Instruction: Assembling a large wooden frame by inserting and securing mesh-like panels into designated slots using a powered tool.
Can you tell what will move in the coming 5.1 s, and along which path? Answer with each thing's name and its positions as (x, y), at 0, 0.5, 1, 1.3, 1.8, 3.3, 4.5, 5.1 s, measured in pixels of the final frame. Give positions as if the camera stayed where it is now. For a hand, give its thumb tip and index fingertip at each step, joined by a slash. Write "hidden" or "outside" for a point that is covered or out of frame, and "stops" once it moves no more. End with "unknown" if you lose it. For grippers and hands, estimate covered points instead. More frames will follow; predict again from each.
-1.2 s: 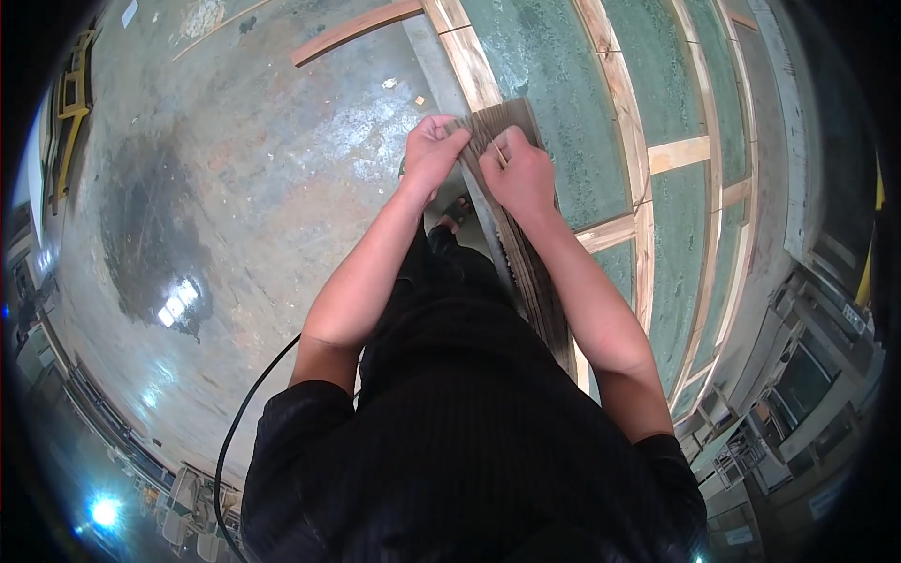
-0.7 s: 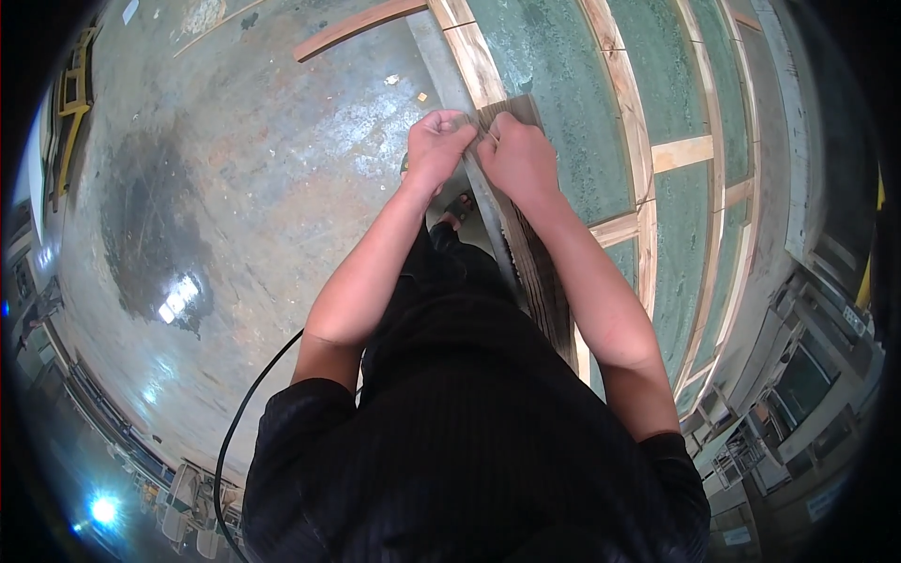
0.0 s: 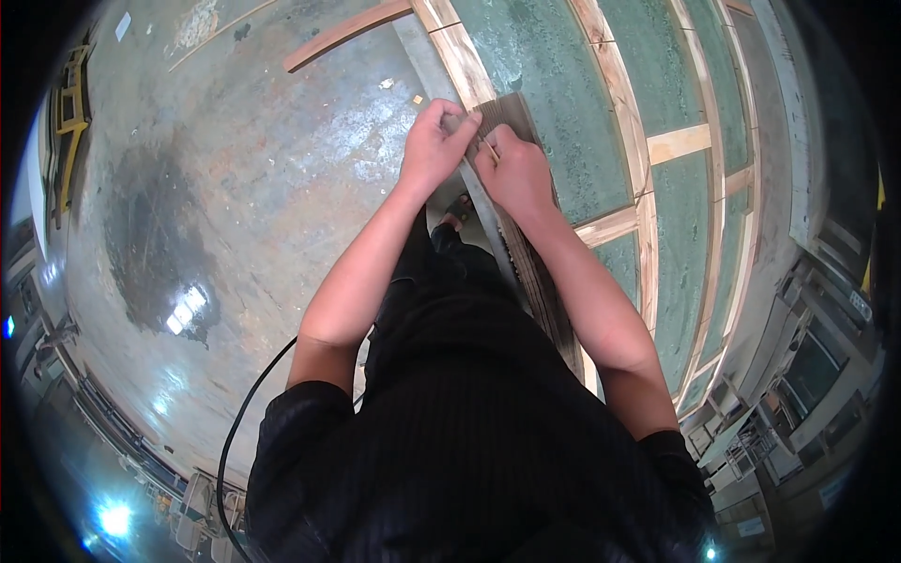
brown honeycomb cardboard mesh strip: (527, 253) (526, 253) (524, 255) (525, 257) (532, 260) (496, 139) (515, 144) (528, 164)
left hand: (472, 119)/(458, 118) (470, 110)/(452, 118) (466, 114)/(455, 121) (469, 111)/(456, 116) (474, 110)/(457, 117) (444, 37)/(441, 41) (486, 53)/(474, 56) (498, 29)/(488, 35)
right hand: (485, 148)/(493, 147) (484, 147)/(491, 146) (482, 148)/(488, 150) (488, 157)/(496, 159) (503, 168)/(509, 165) (496, 174)/(502, 174) (499, 173)/(503, 181) (516, 205)/(520, 210)

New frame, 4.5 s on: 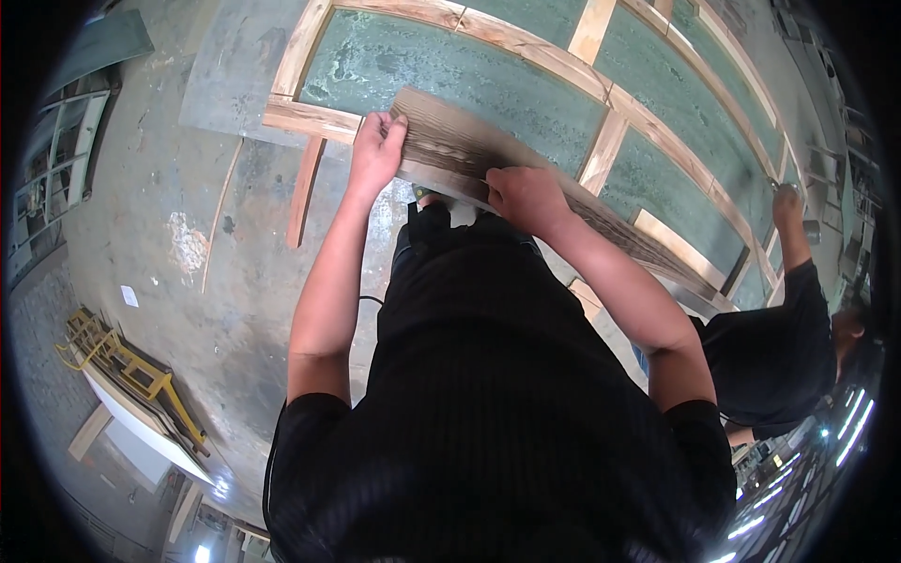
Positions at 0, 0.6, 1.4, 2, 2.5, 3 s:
brown honeycomb cardboard mesh strip: (486, 158) (506, 165) (507, 165) (513, 165) (503, 165) (519, 147)
left hand: (402, 116)/(397, 123) (390, 96)/(389, 104) (366, 80)/(365, 90) (354, 71)/(354, 84) (252, 56)/(260, 67) (228, 4)/(234, 15)
right hand: (494, 189)/(502, 191) (525, 199)/(532, 199) (545, 202)/(550, 206) (552, 205)/(558, 207) (586, 228)/(590, 225) (590, 227)/(594, 228)

